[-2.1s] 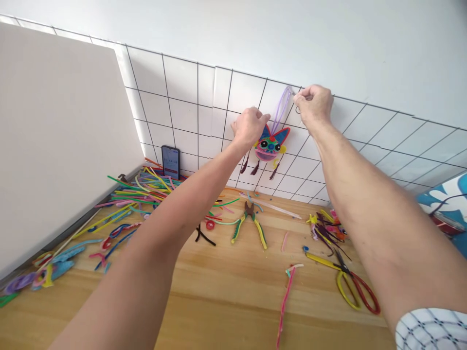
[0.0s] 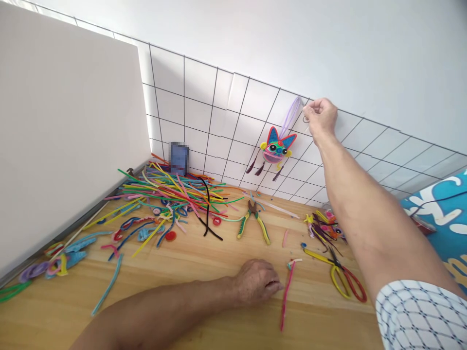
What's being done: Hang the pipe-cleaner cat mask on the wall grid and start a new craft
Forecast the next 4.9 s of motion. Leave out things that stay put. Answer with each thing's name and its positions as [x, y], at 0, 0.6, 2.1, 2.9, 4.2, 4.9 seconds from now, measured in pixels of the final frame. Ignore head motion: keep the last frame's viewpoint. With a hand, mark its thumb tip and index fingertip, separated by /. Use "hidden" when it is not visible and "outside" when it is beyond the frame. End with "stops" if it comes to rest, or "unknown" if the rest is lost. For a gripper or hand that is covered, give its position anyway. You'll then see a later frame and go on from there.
left hand: [281, 288]/[273, 289] [279, 285]/[272, 286] [267, 154]/[268, 157] [263, 159]/[264, 162] [274, 160]/[266, 153] [280, 161]/[270, 152]
right hand: [305, 105]/[307, 110] [306, 113]/[308, 112] [302, 273]/[293, 270] [302, 271]/[293, 269] stops

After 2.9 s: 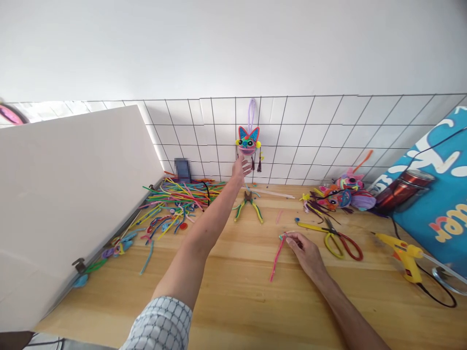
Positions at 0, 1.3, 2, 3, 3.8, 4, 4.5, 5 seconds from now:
small silver scissors: hidden hidden hidden hidden [275, 247] [276, 245] [300, 236] hidden
left hand: [243, 155]/[248, 156] [252, 153]/[246, 149] [257, 152]/[249, 147] [273, 243]/[272, 240] [270, 246]/[270, 251] [269, 243]/[269, 249] [268, 241]/[268, 248] [271, 247]/[274, 251]
right hand: [286, 237]/[284, 239] [285, 237]/[284, 240] [285, 238]/[283, 240] [278, 245]/[277, 249] [278, 246]/[277, 250] [280, 245]/[279, 246] [298, 234]/[302, 239] [264, 188]/[268, 190]

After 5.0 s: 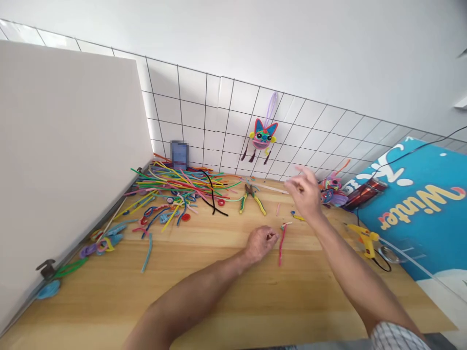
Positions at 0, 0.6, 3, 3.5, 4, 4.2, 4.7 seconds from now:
pink pipe cleaner: [282, 245] [282, 245] [282, 245] [282, 245] [271, 249] [262, 233] [265, 225]
left hand: [276, 237]/[278, 240] [276, 237]/[277, 241] [302, 271]/[308, 267] [290, 275]/[279, 255] [263, 255]/[262, 251] [257, 240]/[258, 235] [251, 235]/[251, 240]
right hand: [286, 183]/[287, 185] [301, 171]/[305, 175] [255, 283]/[249, 274] [279, 255]/[279, 262] [277, 241]/[275, 244] [265, 230]/[262, 233] [274, 223]/[273, 226]

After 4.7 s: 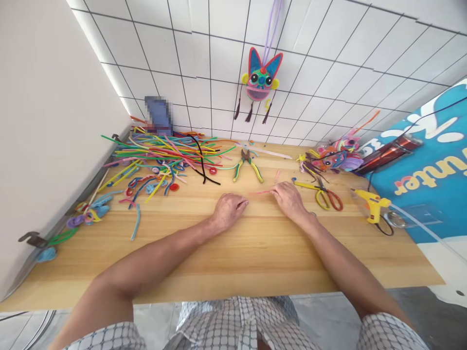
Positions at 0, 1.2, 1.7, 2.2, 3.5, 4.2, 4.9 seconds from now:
pink pipe cleaner: [261, 193] [281, 182] stops
clear plastic ball: hidden hidden hidden hidden [292, 154] [243, 198] [239, 195]
left hand: [245, 203]/[246, 207] [244, 205]/[247, 208] [244, 205]/[247, 209] [245, 205]/[247, 209] [246, 201]/[247, 199] [248, 203]/[241, 184] [247, 199]/[236, 183]
right hand: [271, 190]/[270, 193] [302, 183]/[298, 187] [300, 173]/[297, 172] [318, 156]/[319, 155] [286, 160]/[295, 144] [247, 211]/[253, 188] [267, 184]/[270, 171]

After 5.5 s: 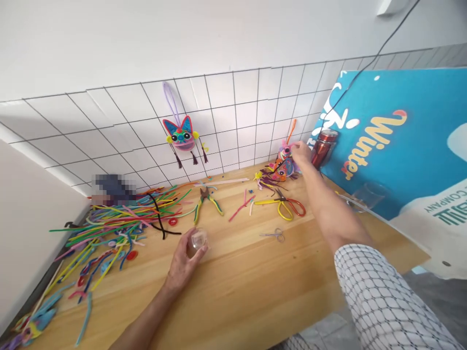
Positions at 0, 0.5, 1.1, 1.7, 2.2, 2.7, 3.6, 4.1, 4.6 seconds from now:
pink mask with orange loop: [286, 154] [286, 154] [272, 156] [246, 139] [219, 188] [210, 221] [217, 204] [221, 211] [219, 193]
left hand: [204, 244]/[195, 229] [205, 245]/[198, 229] [206, 245]/[199, 229] [206, 243]/[199, 227] [191, 233]/[194, 228] [210, 175]/[210, 171] [217, 173]/[219, 177] [226, 188]/[229, 190] [222, 171]/[226, 173]

